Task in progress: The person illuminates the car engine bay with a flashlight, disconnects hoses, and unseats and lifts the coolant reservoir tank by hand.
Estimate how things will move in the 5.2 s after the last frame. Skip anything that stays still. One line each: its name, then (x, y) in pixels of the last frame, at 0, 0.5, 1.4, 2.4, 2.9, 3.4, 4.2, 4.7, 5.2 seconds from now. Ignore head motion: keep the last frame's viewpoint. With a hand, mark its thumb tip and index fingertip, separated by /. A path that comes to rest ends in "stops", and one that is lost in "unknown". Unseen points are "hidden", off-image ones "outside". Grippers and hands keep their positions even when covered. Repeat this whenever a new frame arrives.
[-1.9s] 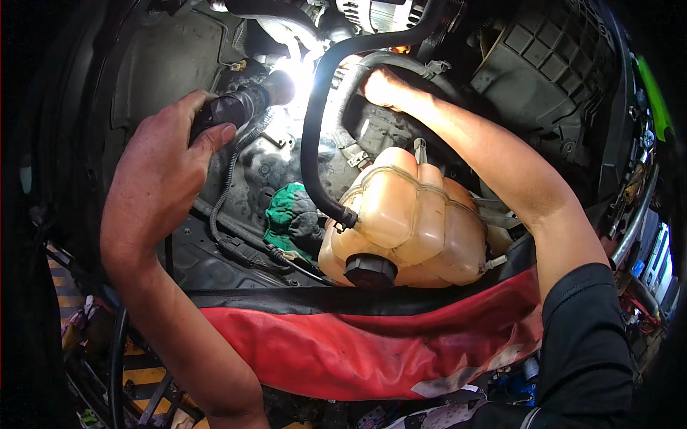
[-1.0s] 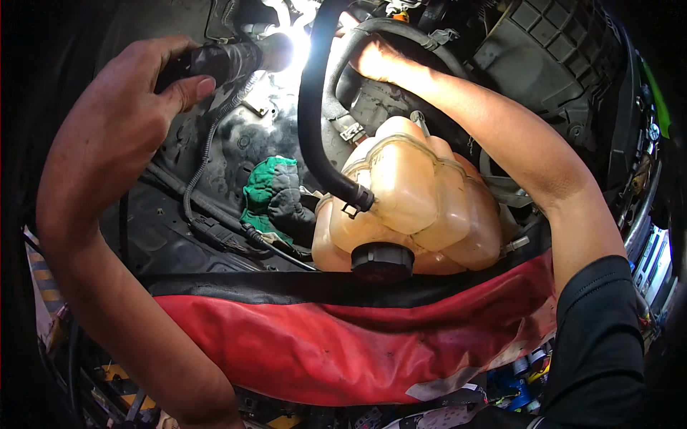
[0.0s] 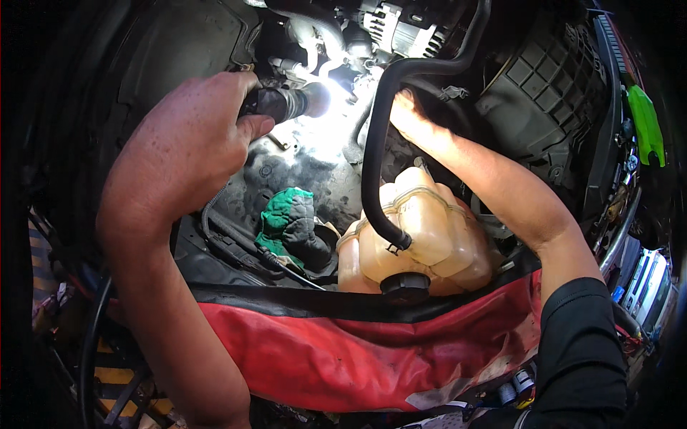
black flashlight: (279, 103) (280, 106) (284, 107) (287, 113) (284, 110) (265, 102) (276, 104) (262, 104) (271, 109)
left hand: (262, 113)/(243, 88) (262, 126)/(243, 97) (262, 127)/(240, 92) (264, 131)/(247, 92) (264, 129)/(241, 89) (253, 115)/(217, 113) (260, 120)/(227, 109) (249, 116)/(219, 108) (256, 120)/(223, 122)
right hand: (373, 102)/(367, 98) (372, 101)/(371, 93) (370, 102)/(373, 99) (385, 103)/(380, 88) (385, 104)/(380, 83) (395, 103)/(392, 104) (402, 74)/(400, 75) (387, 77)/(384, 75) (378, 63)/(367, 69)

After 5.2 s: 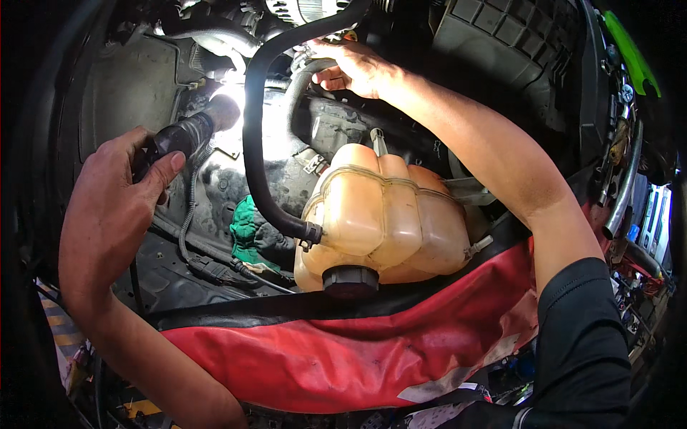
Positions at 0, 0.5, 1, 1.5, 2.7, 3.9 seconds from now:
black flashlight: (187, 135) (184, 134) (196, 121) hidden (200, 132) (202, 120)
left hand: (172, 154)/(151, 163) (172, 154)/(148, 149) (187, 140)/(159, 116) (204, 168)/(174, 176) (207, 168)/(165, 124) (189, 141)/(164, 114)
right hand: (308, 43)/(303, 52) (298, 63)/(291, 59) (305, 71)/(281, 67) (314, 69)/(290, 63) (319, 71)/(296, 62) (308, 54)/(302, 42)

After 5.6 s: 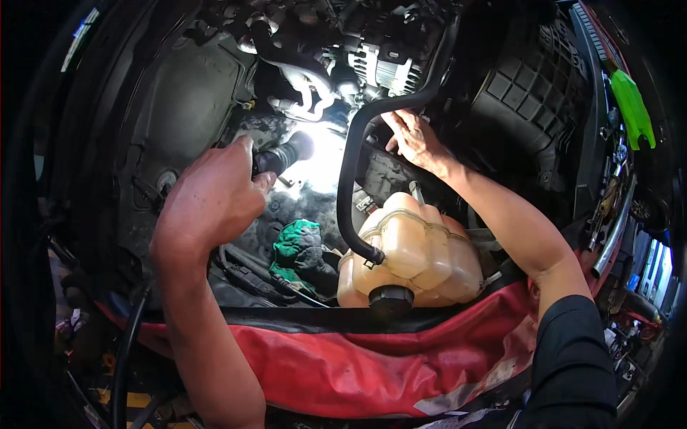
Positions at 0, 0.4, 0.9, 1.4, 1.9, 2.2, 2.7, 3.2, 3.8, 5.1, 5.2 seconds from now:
black flashlight: (276, 159) (267, 165) (273, 164) (275, 163) (275, 163) (281, 159) (291, 148) (291, 149) (288, 148) (285, 160) (283, 161)
left hand: (260, 174)/(242, 161) (255, 182)/(231, 166) (258, 180)/(234, 167) (255, 177)/(231, 163) (263, 177)/(232, 150) (267, 175)/(236, 147) (269, 163)/(240, 136) (270, 156)/(241, 132) (268, 161)/(241, 137) (271, 174)/(243, 152) (269, 173)/(238, 149)
right hand: (384, 123)/(378, 119) (382, 126)/(379, 122) (393, 102)/(377, 111) (397, 95)/(381, 103) (398, 93)/(387, 98) (398, 94)/(387, 99) (395, 99)/(384, 97) (403, 89)/(383, 94) (393, 102)/(379, 99) (397, 94)/(387, 95) (394, 96)/(386, 97)

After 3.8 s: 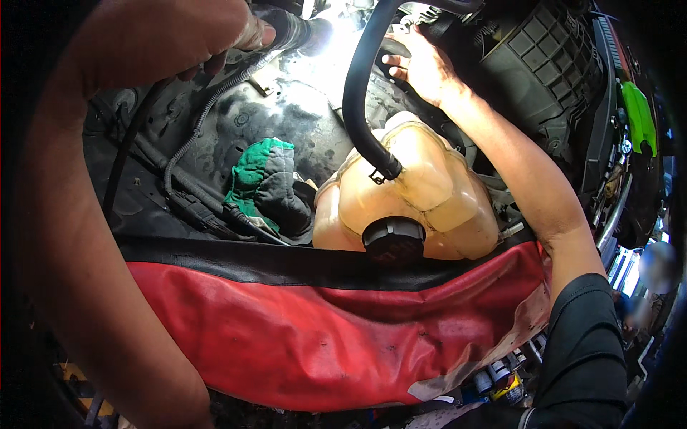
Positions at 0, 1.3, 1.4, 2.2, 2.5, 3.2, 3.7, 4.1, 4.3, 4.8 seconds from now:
black flashlight: (281, 30) (274, 42) (271, 44) (242, 57) (234, 45) (243, 32) outside outside outside hidden
left hand: (253, 35)/(225, 14) (253, 50)/(223, 31) (250, 50)/(218, 28) (226, 63)/(197, 57) (231, 59)/(201, 53) (235, 52)/(202, 46) (237, 6)/(195, 7) outside outside unknown
right hand: (402, 34)/(385, 31) (410, 26)/(393, 30) (405, 27)/(393, 32) (442, 150)/(455, 169) (443, 154)/(459, 175) (438, 151)/(451, 171) (474, 130)/(487, 141) (473, 133)/(485, 140) (470, 133)/(485, 142) (459, 140)/(474, 148)

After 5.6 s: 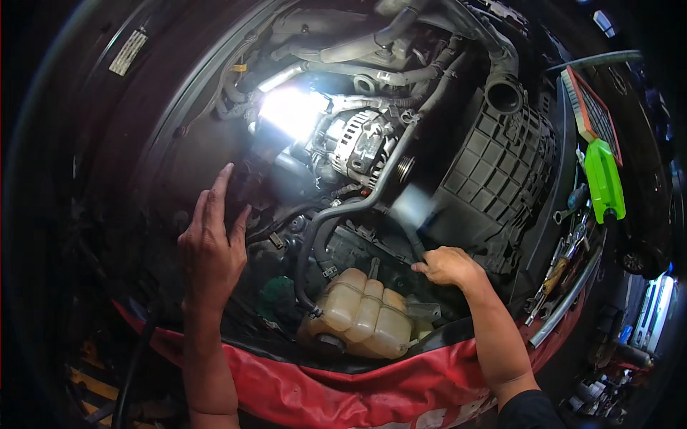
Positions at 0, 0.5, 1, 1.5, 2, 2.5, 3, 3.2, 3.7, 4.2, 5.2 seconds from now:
black flashlight: (261, 156) (250, 171) (255, 171) (259, 174) (258, 174) (254, 172) (252, 174) (257, 174) (254, 176) (253, 177) (264, 176)
left hand: (246, 209)/(230, 164) (250, 206)/(231, 165) (256, 206)/(239, 164) (257, 205)/(243, 166) (257, 204)/(242, 165) (253, 202)/(237, 161) (251, 202)/(233, 158) (251, 201)/(234, 158) (253, 202)/(235, 159) (252, 204)/(234, 160) (259, 213)/(244, 166)
right hand: (412, 268)/(433, 271) (410, 249)/(425, 252) (413, 224)/(418, 224) (425, 126)/(433, 108) (419, 116)/(420, 106) (422, 114)/(418, 114) (412, 103)/(412, 104) (417, 109)/(415, 106) (425, 111)/(416, 86) (421, 122)/(407, 96) (425, 109)/(422, 116)

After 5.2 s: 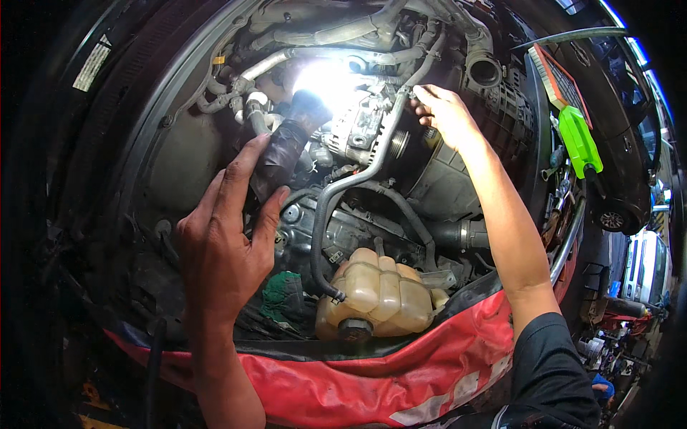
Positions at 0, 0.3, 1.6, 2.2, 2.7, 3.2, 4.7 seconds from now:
black flashlight: (287, 145) (282, 148) (203, 144) (223, 165) (194, 150) (195, 176) (206, 166)
left hand: (279, 189)/(266, 134) (276, 190)/(264, 135) (206, 177)/(185, 145) (236, 180)/(211, 155) (200, 168)/(174, 145) (202, 178)/(178, 174) (205, 172)/(188, 157)
right hand: (414, 87)/(409, 94) (415, 90)/(410, 100) (410, 232)/(415, 227) (408, 244)/(416, 237) (407, 246)/(416, 239) (406, 247)/(413, 240) (399, 252)/(409, 245)

